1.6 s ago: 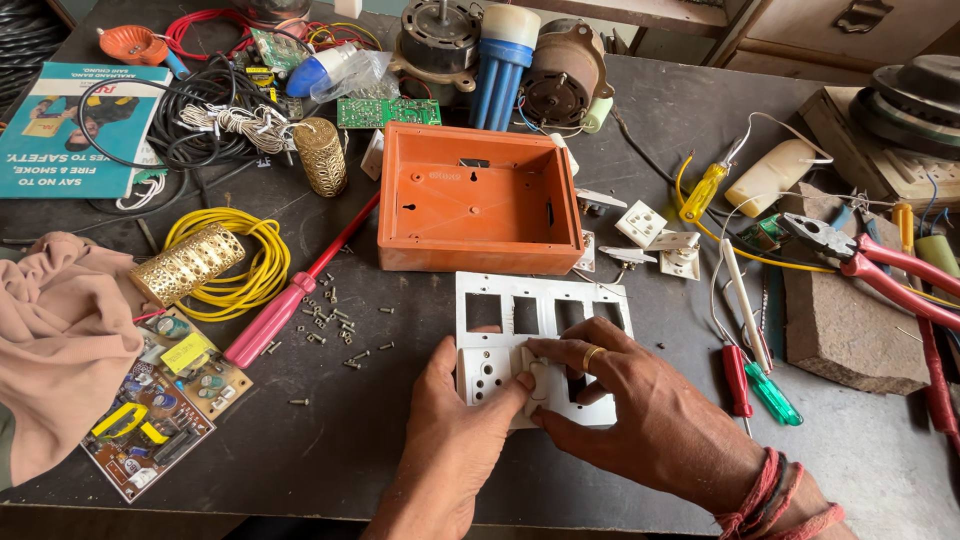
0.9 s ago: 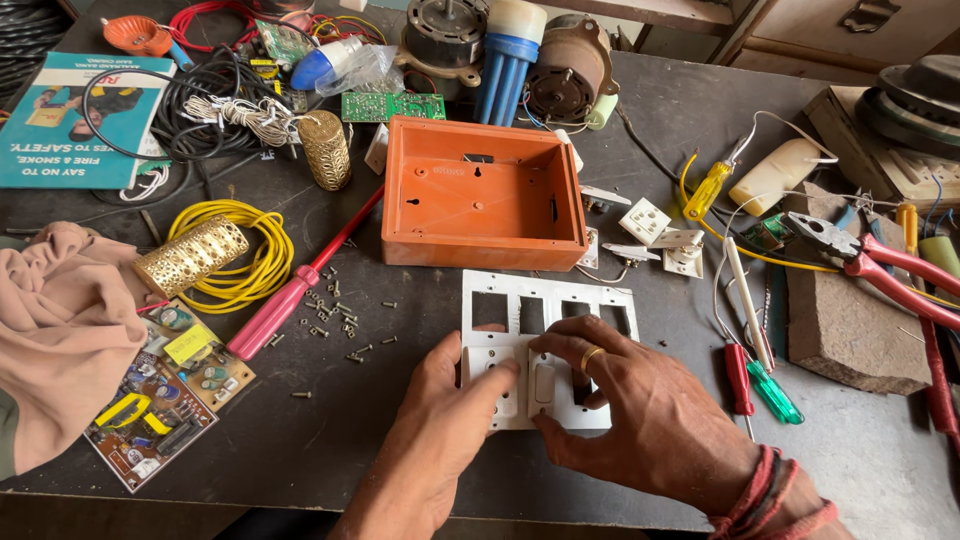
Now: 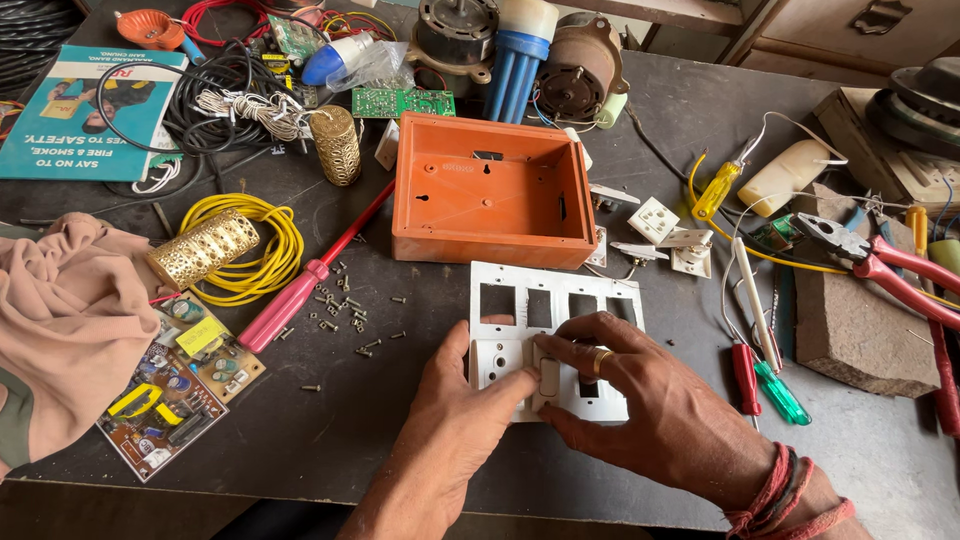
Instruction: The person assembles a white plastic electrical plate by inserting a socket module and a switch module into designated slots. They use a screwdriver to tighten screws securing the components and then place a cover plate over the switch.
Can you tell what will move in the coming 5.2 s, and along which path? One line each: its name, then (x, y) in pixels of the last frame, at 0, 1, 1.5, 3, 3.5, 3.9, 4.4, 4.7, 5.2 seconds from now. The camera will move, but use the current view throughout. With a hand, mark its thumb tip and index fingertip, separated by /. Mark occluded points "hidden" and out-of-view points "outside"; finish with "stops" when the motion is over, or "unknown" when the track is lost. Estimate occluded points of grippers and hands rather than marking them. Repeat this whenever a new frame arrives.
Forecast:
white plastic electrical plate: (557, 341) (555, 347) (552, 353) (570, 341) (578, 332) (574, 329) (560, 347) (570, 345) (560, 338)
left hand: (533, 369)/(498, 338) (536, 368)/(508, 333) (523, 365)/(501, 341) (550, 373)/(520, 328) (546, 371)/(522, 322) (543, 368)/(518, 320) (543, 358)/(521, 330) (539, 359)/(517, 330) (535, 344)/(502, 326)
right hand: (555, 427)/(540, 346) (549, 425)/(535, 360) (548, 433)/(535, 358) (576, 374)/(607, 342) (563, 381)/(592, 313) (566, 384)/(592, 322) (561, 356)/(574, 324) (563, 360)/(580, 333) (562, 395)/(569, 314)

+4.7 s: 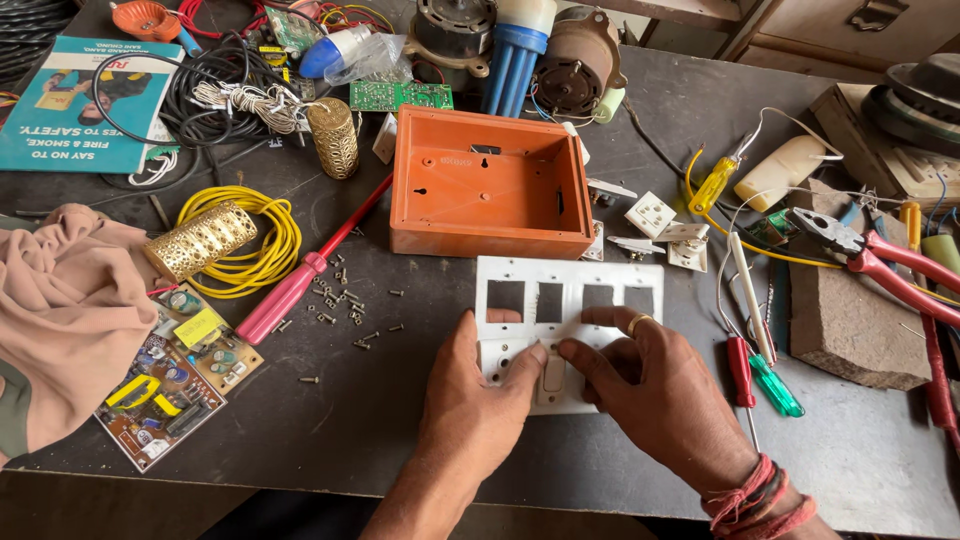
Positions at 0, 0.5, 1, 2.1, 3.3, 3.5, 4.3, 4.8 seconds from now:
white plastic electrical plate: (570, 334) (560, 328) (555, 320) (553, 319) (569, 323) (568, 328) (575, 321) (559, 325)
small metal screw: (370, 336) (370, 336) (370, 336) (479, 259) (554, 333) stops
left hand: (540, 349)/(517, 320) (535, 334)/(501, 316) (520, 335)/(495, 298) (522, 347)/(494, 327) (549, 336)/(522, 332) (551, 339)/(521, 332) (523, 375)/(518, 354) (540, 338)/(505, 324)
right hand: (563, 350)/(580, 323) (562, 385)/(569, 304) (462, 326)/(446, 315) (473, 285)/(473, 260) (571, 344)/(568, 326) (563, 341)/(566, 341) (368, 340)/(379, 321) (582, 371)/(577, 345)

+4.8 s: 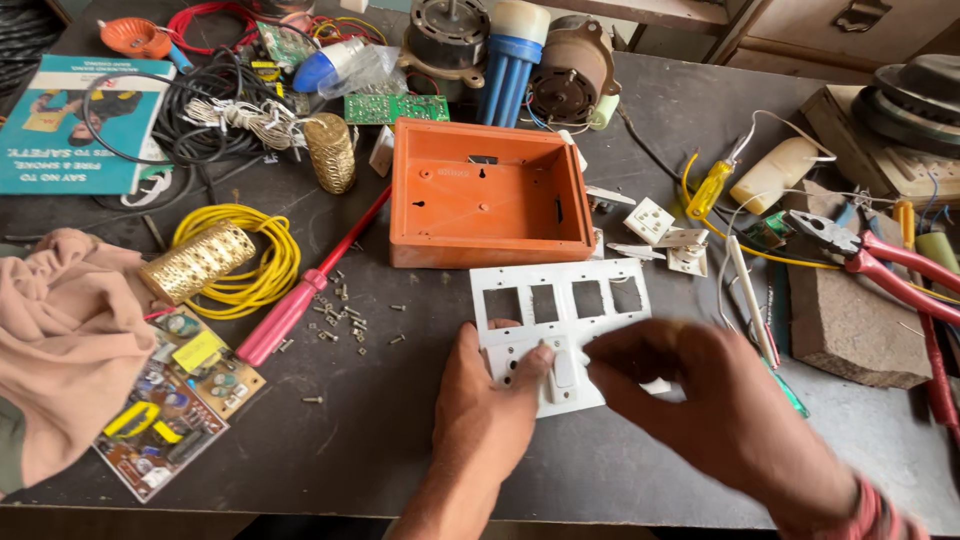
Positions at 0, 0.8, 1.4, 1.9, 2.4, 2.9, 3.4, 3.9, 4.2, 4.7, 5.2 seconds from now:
white plastic electrical plate: (566, 336) (569, 327) (569, 327) (568, 328) (568, 306) (562, 294) (570, 291) (590, 294) (608, 290) (621, 283) (600, 345)
white switch module: (562, 370) (564, 364) (564, 364) (562, 365) (561, 339) (553, 325) (559, 314) (580, 324) (580, 308) (581, 278) (569, 327)
orange plastic box: (490, 192) (490, 192) (490, 192) (490, 192) (501, 190) (505, 176) stops
small metal screw: (558, 342) (557, 337) (557, 337) (556, 338) (557, 316) (550, 301) hidden hidden hidden hidden hidden
left hand: (547, 349)/(511, 336) (550, 338)/(521, 331) (549, 339)/(519, 339) (546, 337)/(519, 332) (542, 318)/(514, 308) (534, 302)/(511, 286) (529, 294)/(469, 277) (534, 367)/(561, 305) (568, 348)/(601, 300) (547, 282)/(555, 277) (558, 309)/(531, 301)
right hand: (593, 384)/(587, 357) (581, 403)/(570, 383) (579, 405)/(569, 386) (581, 406)/(574, 383) (569, 386)/(566, 368) (569, 383)/(559, 358) (589, 358)/(584, 332) (604, 359)/(617, 333) (630, 337)/(647, 324) (664, 290)/(741, 206) (627, 330)/(639, 293)

